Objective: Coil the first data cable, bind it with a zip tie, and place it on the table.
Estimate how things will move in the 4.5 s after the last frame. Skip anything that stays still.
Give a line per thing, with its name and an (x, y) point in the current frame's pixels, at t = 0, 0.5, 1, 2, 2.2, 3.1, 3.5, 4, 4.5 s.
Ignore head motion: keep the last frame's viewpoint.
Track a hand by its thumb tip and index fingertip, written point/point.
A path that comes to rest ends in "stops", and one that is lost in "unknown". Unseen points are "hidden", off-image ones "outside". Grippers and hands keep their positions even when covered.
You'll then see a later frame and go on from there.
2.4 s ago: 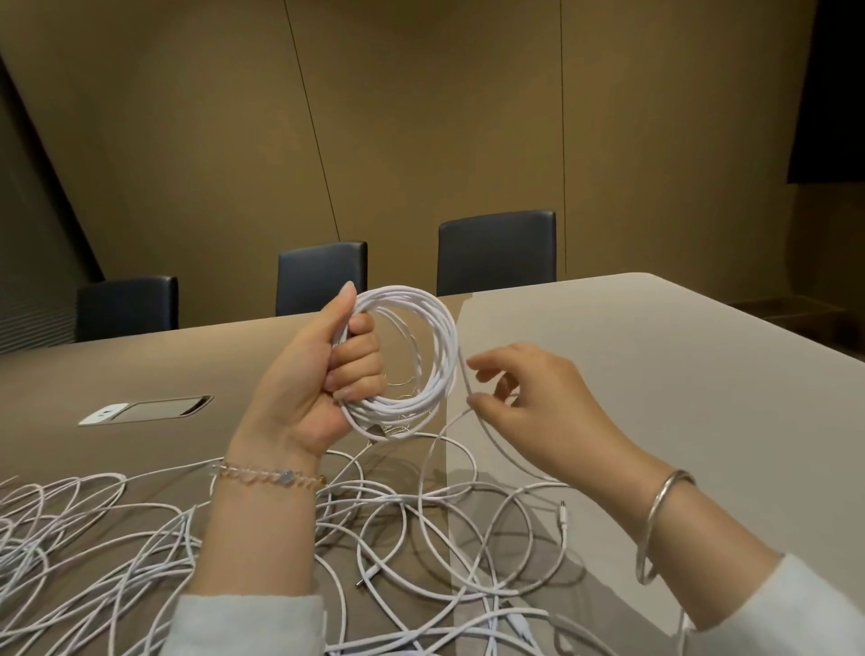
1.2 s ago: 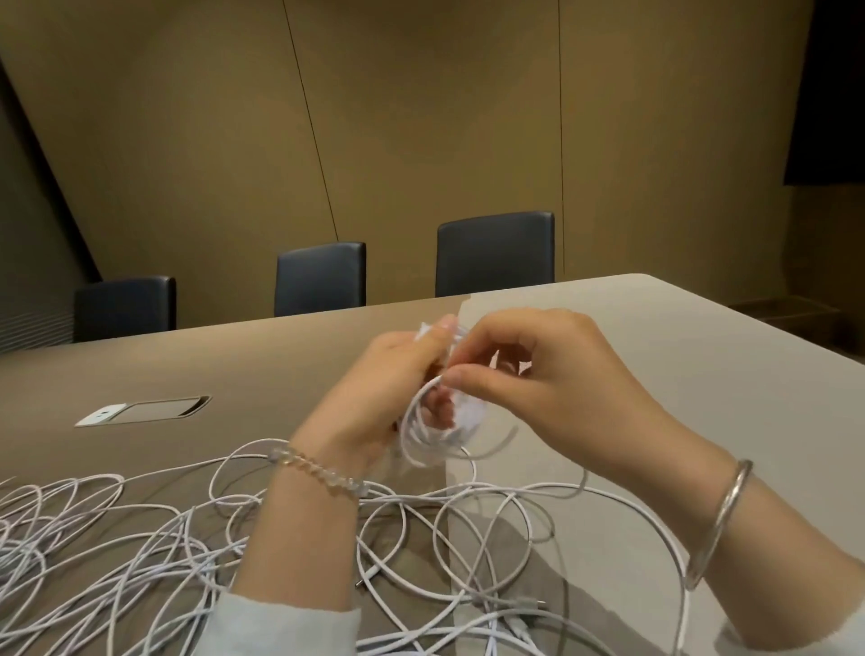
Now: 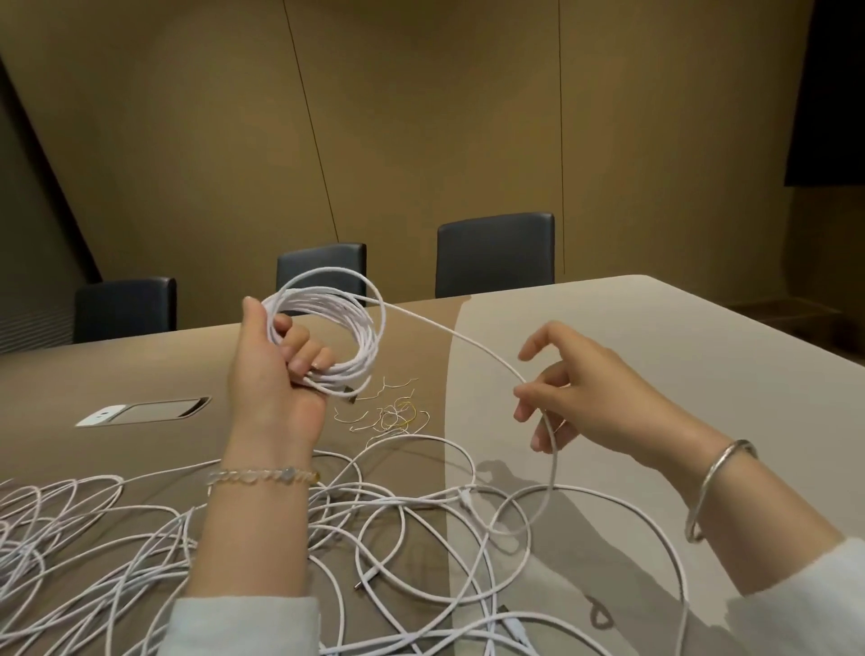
white data cable: (327, 338) (389, 359) (467, 369) (427, 426) (434, 401) (466, 367) (467, 351) (486, 511) (462, 450)
left hand: (249, 295)/(283, 323) (341, 300)/(361, 339) (447, 311)/(477, 348) (441, 339)/(411, 385) (432, 319)/(409, 363) (419, 286)/(415, 339) (422, 291)/(419, 344) (497, 438)/(493, 441) (477, 351)/(442, 411)
right hand: (513, 381)/(515, 368) (434, 404)/(468, 422) (462, 335)/(450, 351) (478, 390)/(473, 385) (484, 350)/(482, 348) (480, 327)/(463, 361) (494, 302)/(491, 345) (444, 457)/(465, 489) (440, 408)/(447, 390)

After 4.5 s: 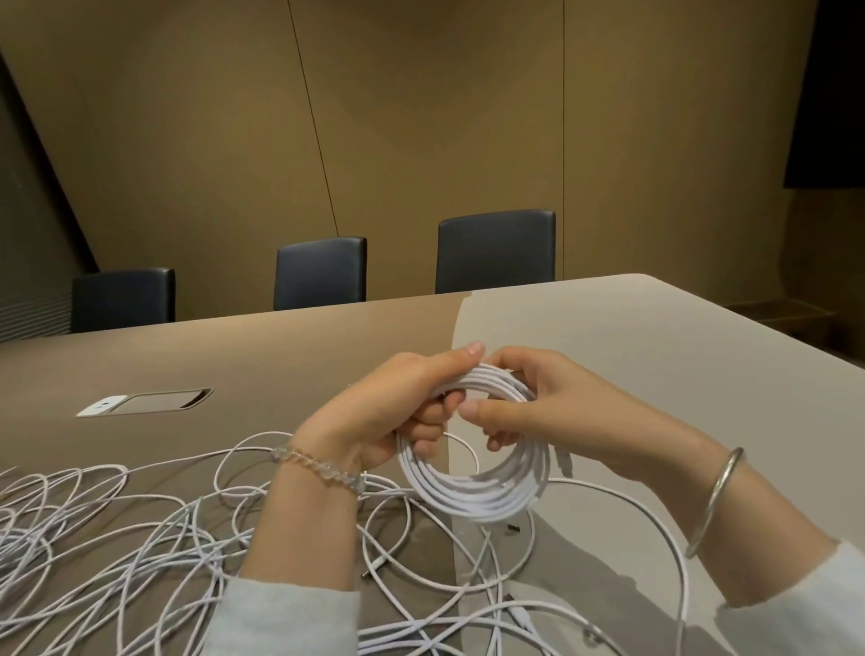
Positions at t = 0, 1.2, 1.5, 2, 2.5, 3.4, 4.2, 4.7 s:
white data cable: (473, 444) (325, 414) (325, 439) (319, 437) (343, 426) (346, 416) (353, 402) (358, 405)
thin white twist tie: hidden hidden (365, 409) (372, 376) (350, 368) (345, 370) (352, 354) (358, 358)
left hand: (488, 347)/(453, 405) (292, 368)/(304, 397) (295, 392)/(305, 421) (289, 390)/(301, 419) (316, 381)/(324, 410) (337, 366)/(351, 394) (340, 351)/(356, 379) (345, 351)/(357, 379)
right hand: (453, 402)/(458, 385) (395, 404)/(390, 406) (375, 422)/(369, 422) (373, 381)/(368, 380) (349, 366)/(343, 359) (348, 375)/(347, 369) (359, 359)/(356, 345) (360, 352)/(354, 359)

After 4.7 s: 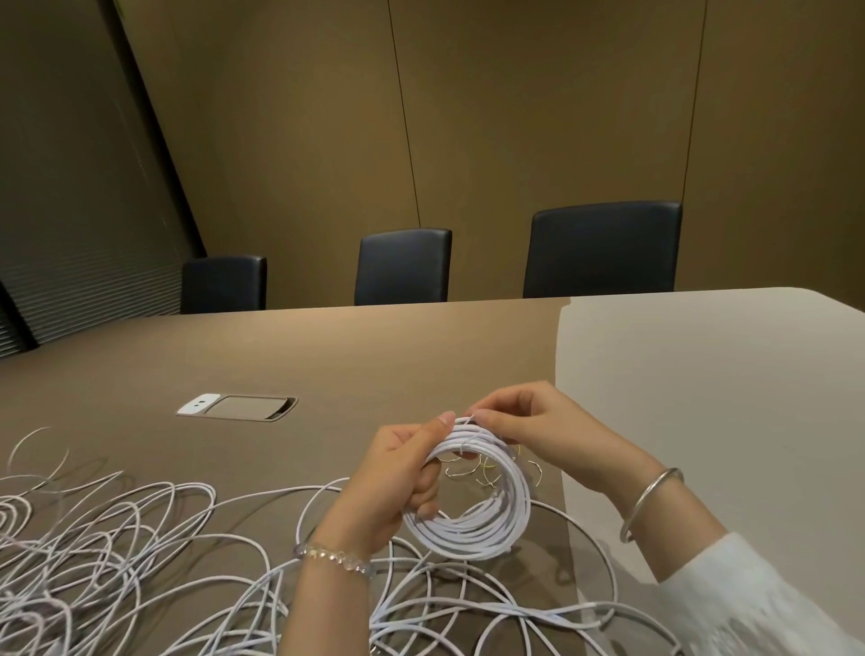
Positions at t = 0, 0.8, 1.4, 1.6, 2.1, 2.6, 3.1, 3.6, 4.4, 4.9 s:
white data cable: (466, 490) (465, 486) (469, 491) (471, 491) (477, 492) (503, 550) (528, 601) (532, 531) (557, 515) (568, 482)
thin white twist tie: (466, 422) (462, 421) (455, 424) (453, 422) (475, 418) (521, 460) (536, 495) (577, 455) (577, 442) (601, 426)
left hand: (452, 416)/(467, 456) (451, 410)/(465, 450) (452, 406)/(458, 453) (450, 403)/(455, 447) (475, 428)/(466, 440) (519, 474)/(512, 506) (535, 510)/(493, 524) (578, 480)/(558, 506) (549, 472)/(556, 417) (566, 463)/(552, 434)
right hand: (469, 415)/(460, 422) (476, 414)/(466, 405) (459, 449)/(452, 429) (447, 442)/(448, 431) (469, 413)/(468, 405) (536, 482)/(521, 443) (553, 499)/(542, 507) (574, 451)/(571, 457) (574, 437)/(557, 430) (592, 430)/(577, 419)

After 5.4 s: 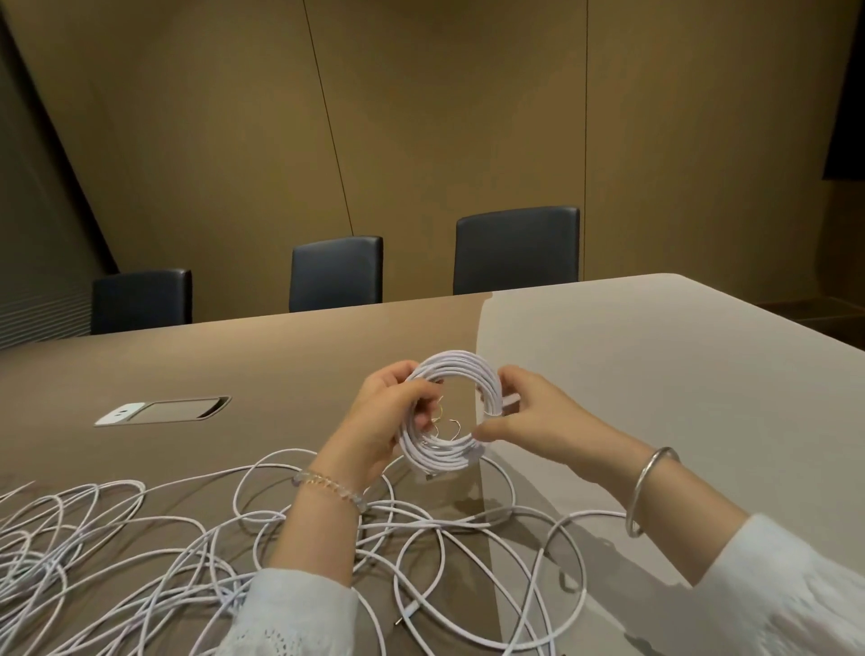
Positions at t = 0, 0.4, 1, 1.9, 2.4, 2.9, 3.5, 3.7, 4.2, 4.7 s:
white data cable: (450, 413) (459, 435) (446, 409) (387, 464) (391, 469) (391, 468) (399, 461) (403, 457) (409, 472) (388, 470)
thin white twist tie: (473, 453) hidden hidden hidden hidden (404, 506) (410, 499) (411, 496) (408, 519) (387, 519)
thin white twist tie: hidden hidden hidden (432, 430) (430, 400) (381, 419) (389, 406) (394, 402) (404, 411) (383, 403)
left hand: (437, 394)/(439, 387) (474, 397)/(458, 388) (429, 391)/(437, 391) (343, 403)/(359, 438) (349, 406)/(363, 437) (352, 416)/(364, 438) (380, 394)/(391, 421) (393, 383)/(405, 415) (412, 425)/(421, 430) (382, 407)/(400, 423)
right hand: (474, 430)/(474, 396) (469, 389)/(479, 396) (467, 385)/(479, 397) (446, 439)/(436, 440) (435, 400)/(433, 398) (384, 424)/(377, 415) (395, 407)/(387, 394) (393, 405)/(388, 390) (405, 410)/(400, 410) (385, 402)/(381, 402)

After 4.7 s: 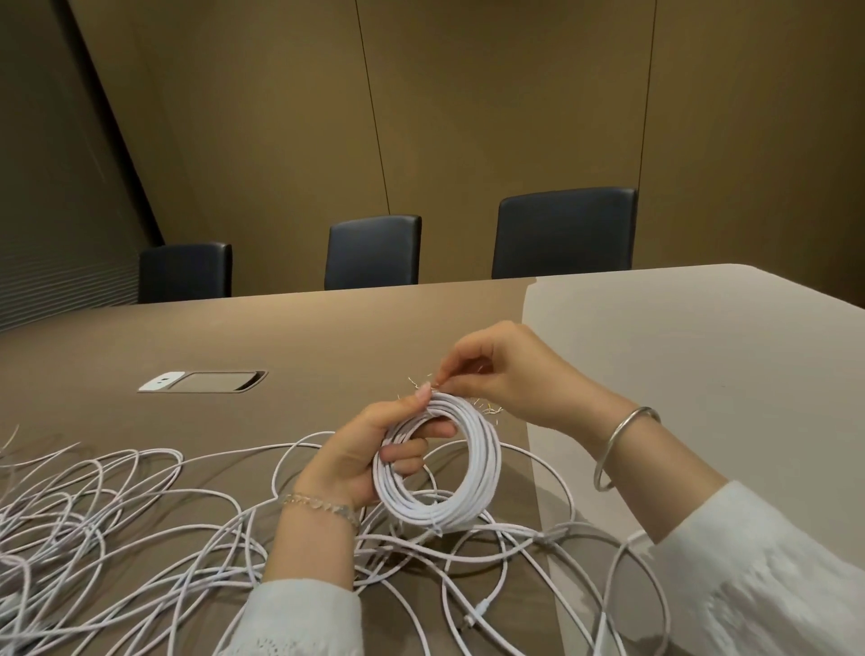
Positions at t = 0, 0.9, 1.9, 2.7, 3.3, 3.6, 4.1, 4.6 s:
white data cable: (438, 463) (427, 505) (457, 405) (552, 408) (587, 420) (574, 416) (527, 419) (519, 385)
thin white twist tie: (435, 518) (399, 568) (455, 449) (568, 444) (586, 449) (580, 438) (502, 349) (483, 344)
thin white twist tie: (434, 388) (441, 423) (471, 351) (551, 366) (599, 385) (578, 389) (562, 442) (555, 421)
left hand: (431, 393)/(451, 411) (451, 439)/(448, 474) (483, 369)/(466, 378) (481, 415)/(478, 430) (586, 461)/(553, 387) (600, 438)/(580, 438) (509, 355)/(506, 358) (489, 349)/(487, 344)
right hand: (436, 387)/(432, 387) (435, 415)/(432, 417) (471, 337)/(464, 337) (548, 370)/(543, 375) (599, 388)/(596, 395) (574, 389)/(568, 403) (498, 323)/(502, 369) (512, 292)/(522, 340)

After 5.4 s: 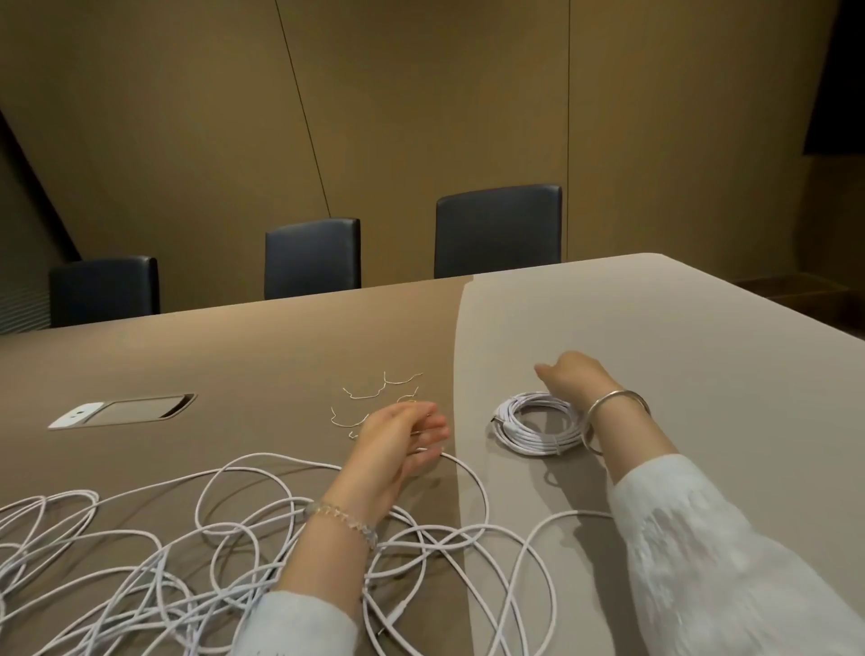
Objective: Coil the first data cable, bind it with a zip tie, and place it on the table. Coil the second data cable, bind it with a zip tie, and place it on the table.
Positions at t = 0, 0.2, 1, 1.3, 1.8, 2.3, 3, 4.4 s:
white data cable: (399, 555) (399, 555) (399, 555) outside (488, 605) (395, 489) (431, 434) (370, 395)
left hand: (432, 411)/(438, 409) (444, 394)/(455, 394) outside outside outside (228, 469)/(294, 504) (406, 452)/(427, 500) (237, 342)/(268, 363)
right hand: (542, 362)/(549, 382) (519, 352)/(530, 368) outside unknown

